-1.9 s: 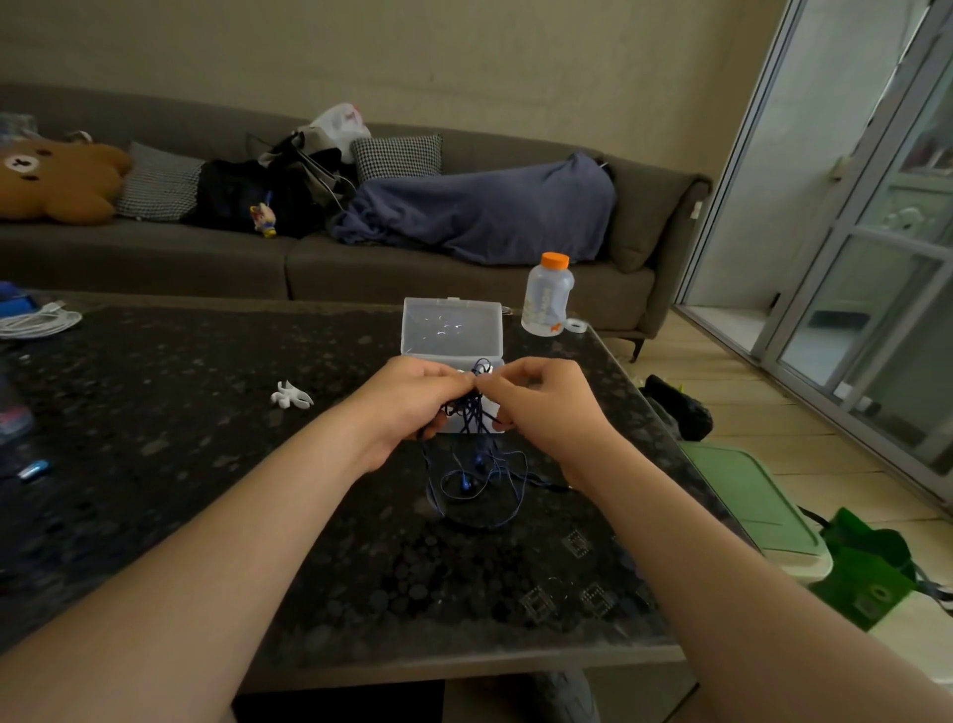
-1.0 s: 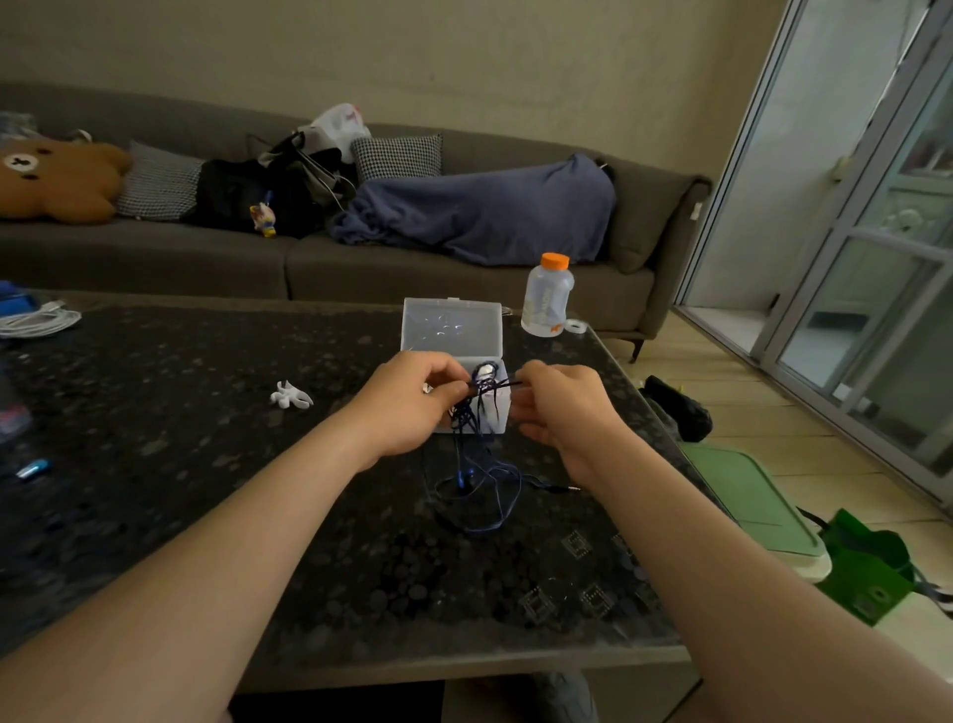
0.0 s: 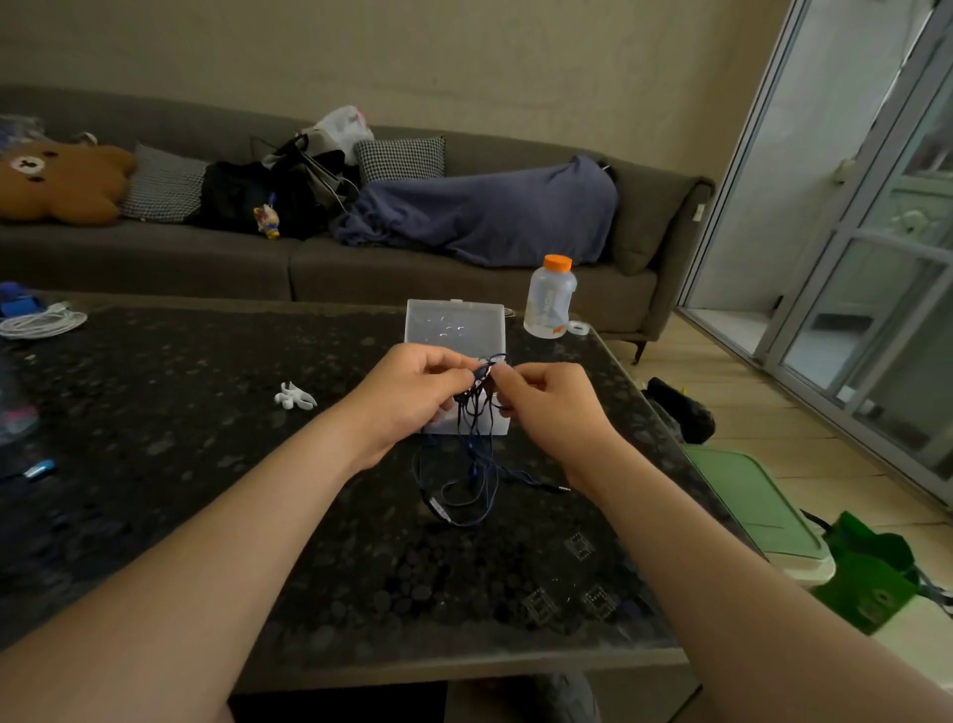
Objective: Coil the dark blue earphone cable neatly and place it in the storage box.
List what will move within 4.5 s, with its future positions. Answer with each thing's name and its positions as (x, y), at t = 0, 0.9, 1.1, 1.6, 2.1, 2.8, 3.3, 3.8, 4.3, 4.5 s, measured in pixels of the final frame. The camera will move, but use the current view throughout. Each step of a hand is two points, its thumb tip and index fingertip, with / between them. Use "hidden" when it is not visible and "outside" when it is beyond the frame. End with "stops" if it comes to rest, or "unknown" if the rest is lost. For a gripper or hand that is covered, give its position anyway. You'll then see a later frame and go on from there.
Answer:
dark blue wired earphones: (475, 428) (468, 427) (473, 425) (471, 424) (460, 435) (462, 411) (467, 384) (440, 435) (471, 449) (470, 420)
left hand: (468, 372)/(486, 369) (460, 368)/(471, 372) (441, 369)/(458, 366) (439, 336)/(448, 358) (450, 379)/(423, 346) (409, 329)/(422, 354) (370, 335)/(371, 360) (452, 347)/(447, 365) (454, 422)/(430, 353) (452, 412)/(435, 363)
right hand: (499, 362)/(492, 395) (508, 377)/(500, 402) (519, 365)/(506, 371) (507, 347)/(502, 376) (495, 368)/(482, 392) (455, 399)/(465, 396) (483, 361)/(491, 387) (494, 430)/(479, 424) (508, 378)/(487, 381) (553, 354)/(539, 355)

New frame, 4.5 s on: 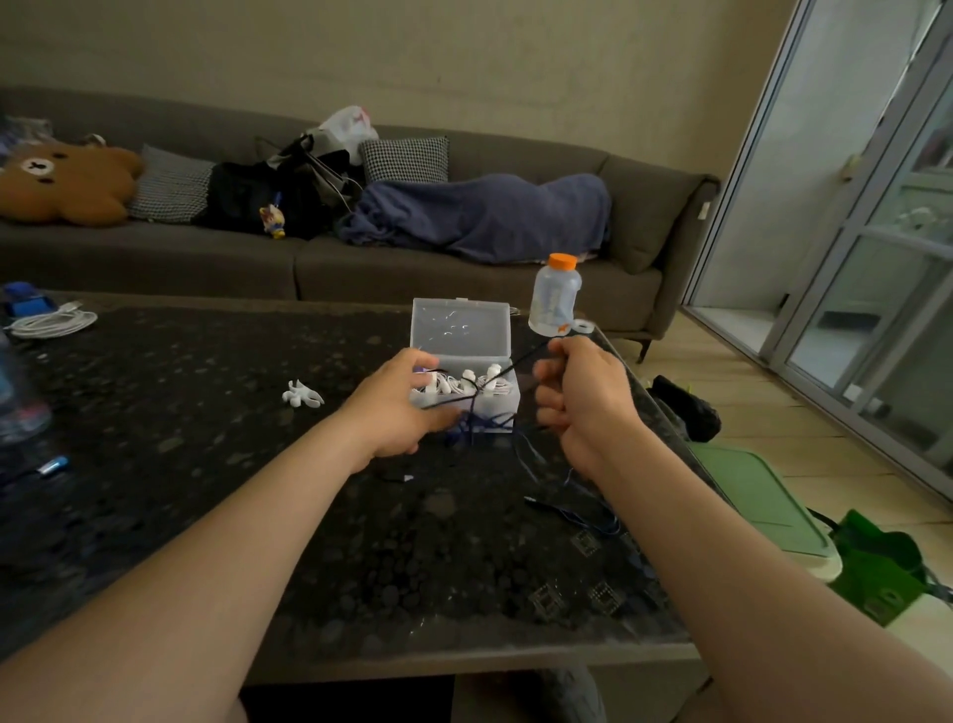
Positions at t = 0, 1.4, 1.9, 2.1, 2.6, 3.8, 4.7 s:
dark blue wired earphones: (476, 417) (532, 476) (501, 441) (495, 393) (494, 392) (482, 431) (497, 432)
left hand: (458, 410)/(441, 361) (389, 450)/(370, 424) (421, 385)/(413, 402) (420, 341)/(441, 346) (371, 350)/(387, 343) (460, 395)/(470, 372) (478, 392)/(483, 394)
right hand: (559, 352)/(545, 353) (571, 386)/(564, 413) (557, 381)/(542, 378) (557, 371)/(539, 365) (612, 370)/(617, 379) (488, 418)/(475, 399) (514, 406)/(496, 378)

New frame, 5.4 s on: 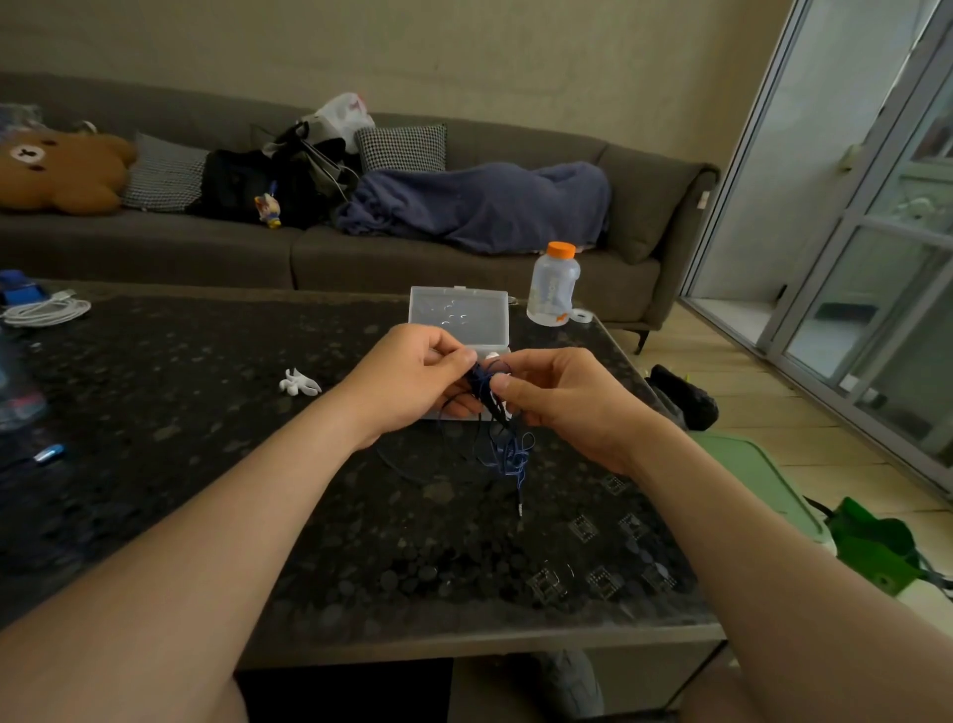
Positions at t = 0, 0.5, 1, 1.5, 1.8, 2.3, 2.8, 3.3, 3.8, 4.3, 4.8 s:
dark blue wired earphones: (500, 419) (503, 420) (497, 412) (494, 411) (498, 415) (501, 411) (509, 406) (506, 406) (505, 408) (508, 414) (503, 442)
left hand: (470, 354)/(475, 367) (476, 351)/(481, 348) (479, 346)/(486, 346) (466, 335)/(493, 344) (482, 370)/(488, 341) (485, 363)/(491, 333) (482, 349)/(493, 325) (498, 354)/(488, 332) (485, 354)/(479, 334) (489, 355)/(495, 335) (495, 368)/(505, 369)
right hand: (493, 382)/(482, 371) (494, 380)/(482, 368) (497, 352)/(491, 368) (502, 351)/(491, 361) (510, 354)/(499, 363) (506, 355)/(498, 359) (515, 333)/(504, 355) (510, 368)/(499, 345) (506, 366)/(499, 349) (504, 364)/(514, 363) (496, 404)/(508, 406)

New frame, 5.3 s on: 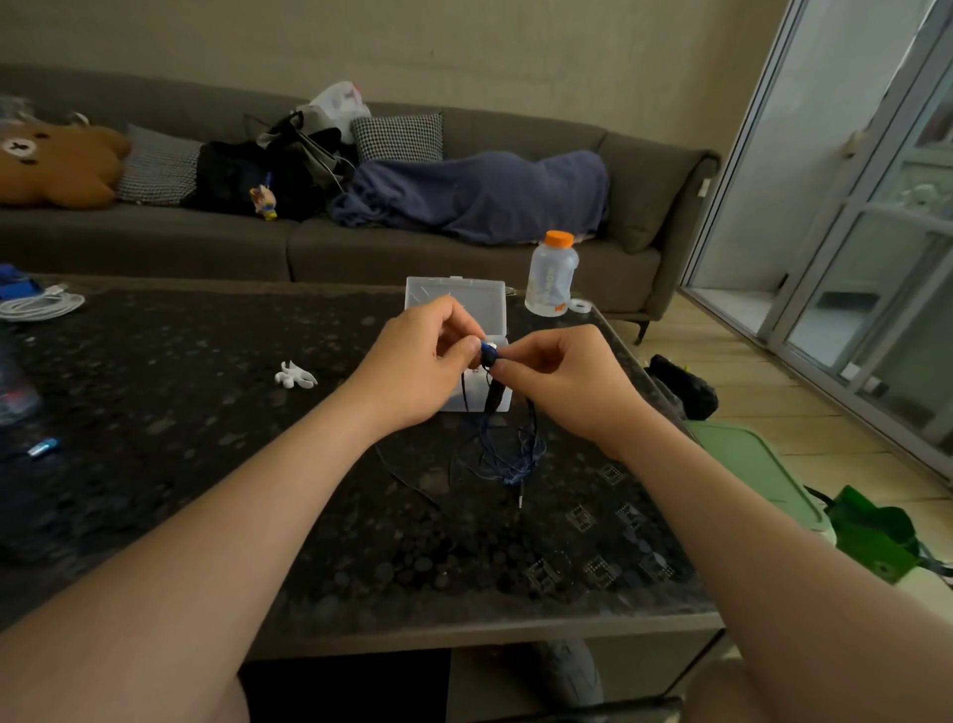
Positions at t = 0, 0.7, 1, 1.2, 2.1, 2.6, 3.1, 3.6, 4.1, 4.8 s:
dark blue wired earphones: (496, 413) (489, 419) (496, 429) (494, 411) (515, 404) (506, 400) (493, 399) (492, 399) (520, 410) (481, 398)
left hand: (473, 342)/(482, 338) (479, 347)/(478, 345) (468, 337)/(471, 345) (471, 328)/(473, 326) (484, 346)/(500, 340) (481, 342)/(495, 333) (477, 321)/(504, 313) (480, 321)/(489, 302) (405, 338)/(434, 343) (498, 346)/(510, 358)
right hand: (500, 367)/(495, 362) (487, 364)/(494, 356) (478, 367)/(479, 358) (495, 342)/(495, 344) (517, 338)/(500, 348) (522, 322)/(508, 332) (506, 336)/(502, 346) (508, 316)/(491, 343) (560, 312)/(555, 310) (532, 304)/(546, 288)

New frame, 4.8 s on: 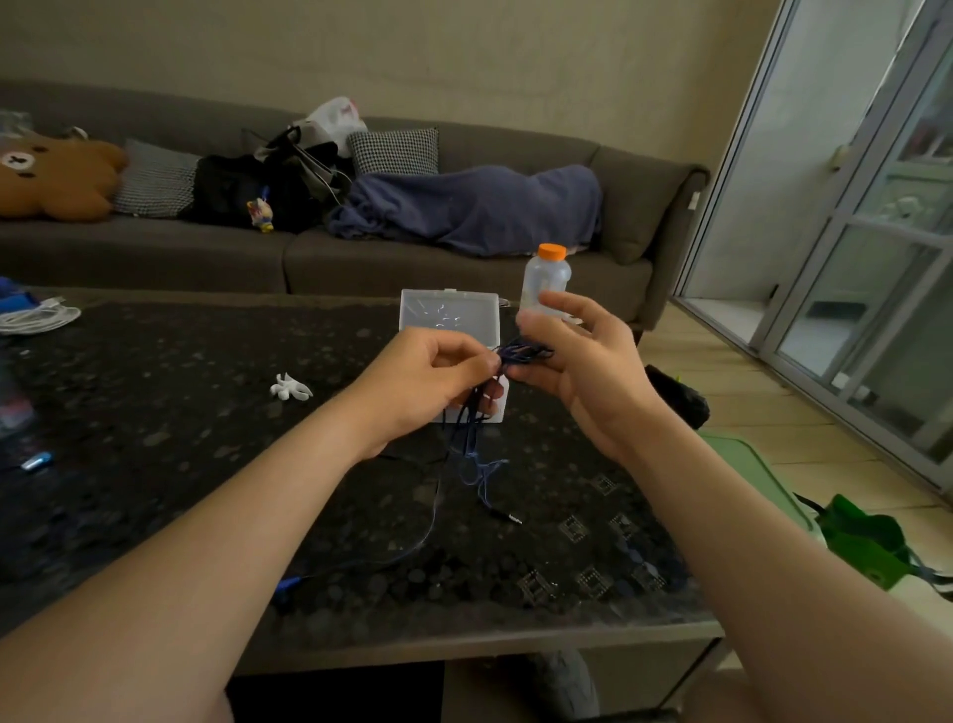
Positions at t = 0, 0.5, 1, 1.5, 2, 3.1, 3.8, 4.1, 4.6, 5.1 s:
dark blue wired earphones: (474, 410) (435, 383) (427, 384) (463, 391) (458, 355) (502, 481) (426, 402) (442, 395) (459, 379) (460, 380)
left hand: (490, 359)/(502, 371) (427, 308)/(436, 321) (333, 293)/(337, 297) (346, 309)/(358, 345) (357, 343)/(331, 281) (368, 421)/(322, 384) (389, 280)/(400, 339) (381, 266)/(376, 329) (392, 296)/(379, 351) (418, 316)/(415, 394)
right hand: (522, 318)/(537, 301) (502, 331)/(497, 363) (526, 347)/(520, 380) (586, 291)/(563, 310) (617, 346)/(611, 362) (527, 373)/(517, 421) (521, 407)/(523, 409) (533, 414)/(537, 415) (545, 325)/(533, 325) (564, 320)/(533, 337)

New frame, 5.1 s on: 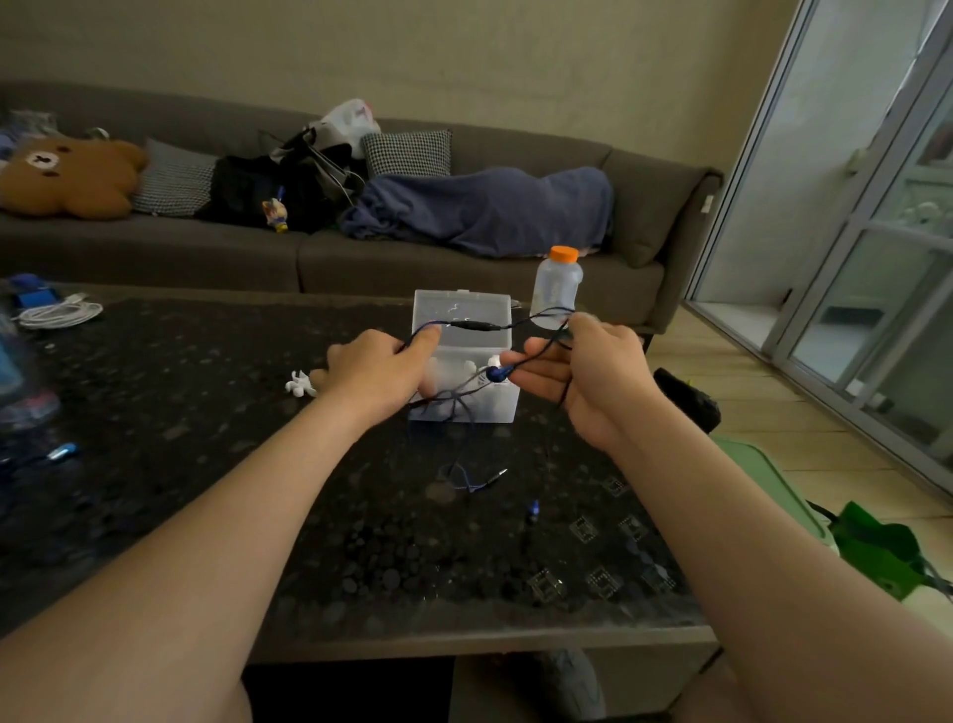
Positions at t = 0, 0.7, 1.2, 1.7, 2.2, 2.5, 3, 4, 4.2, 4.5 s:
dark blue wired earphones: (474, 380) (451, 384) (449, 413) (436, 429) (448, 422) (460, 395) (410, 364) (437, 354) (432, 390) (430, 412)
left hand: (433, 317)/(429, 393) (428, 335)/(426, 375) (452, 392)/(455, 411) (472, 377)/(492, 415) (457, 362)/(472, 372) (443, 349)/(468, 347) (370, 303)/(385, 309) (308, 300)/(392, 333) (351, 280)/(433, 353) (378, 278)/(446, 364)
right hand: (578, 323)/(547, 339) (562, 379)/(575, 378) (488, 387)/(473, 402) (529, 389)/(507, 367) (487, 367)/(476, 361) (499, 346)/(490, 357) (507, 366)/(506, 387) (613, 361)/(615, 385) (551, 427)/(573, 422) (423, 443)/(437, 416)

